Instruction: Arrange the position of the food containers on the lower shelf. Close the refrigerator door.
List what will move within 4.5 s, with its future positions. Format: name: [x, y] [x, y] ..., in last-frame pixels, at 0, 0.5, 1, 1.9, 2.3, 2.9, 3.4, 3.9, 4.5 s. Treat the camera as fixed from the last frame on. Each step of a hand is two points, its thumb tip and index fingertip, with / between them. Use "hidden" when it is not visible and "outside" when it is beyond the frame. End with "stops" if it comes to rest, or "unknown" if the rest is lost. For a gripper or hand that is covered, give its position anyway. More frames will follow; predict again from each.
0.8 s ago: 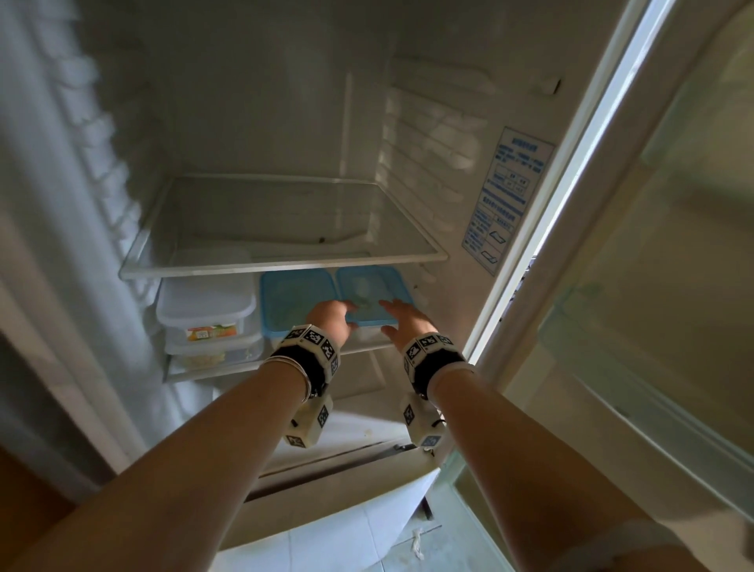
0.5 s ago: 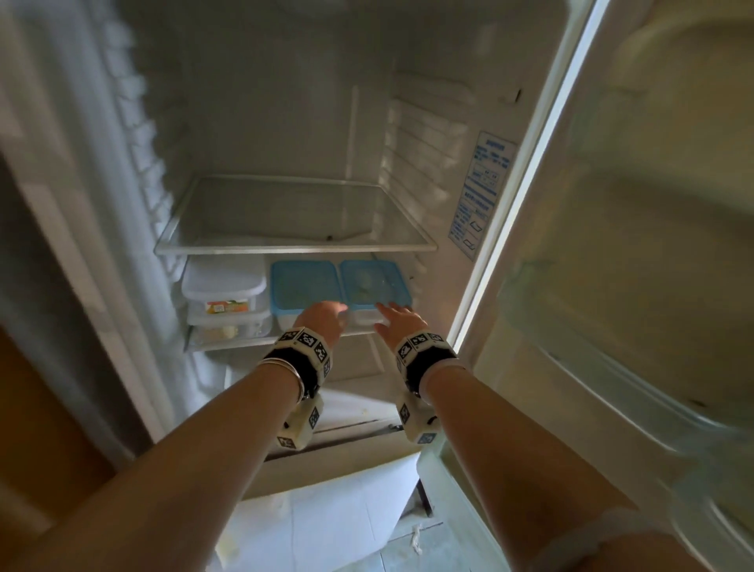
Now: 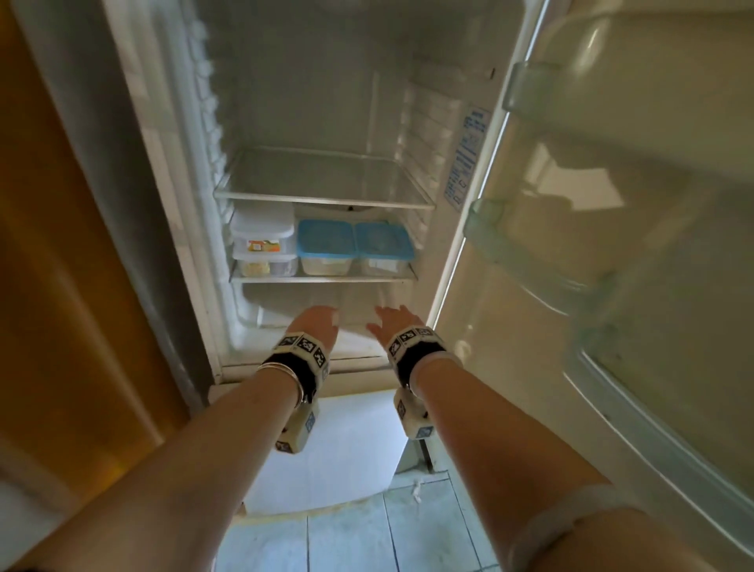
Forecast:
white upper refrigerator door: [607, 248] [607, 248] [607, 248] [579, 260] [499, 258] [382, 221] [375, 209] [374, 195] [373, 179]
left hand: [333, 321]/[332, 304] [310, 428]/[317, 402] [352, 513]/[358, 471] [424, 555]/[417, 502] outside/[387, 523] [234, 529]/[238, 478] [163, 354]/[126, 312] [143, 240]/[78, 152] [170, 204]/[141, 140]
right hand: [369, 325]/[377, 307] [371, 441]/[388, 411] outside/[510, 545] outside outside/[699, 571] [282, 564]/[329, 459] [221, 402]/[247, 329] [234, 290]/[243, 221] [246, 235]/[251, 187]

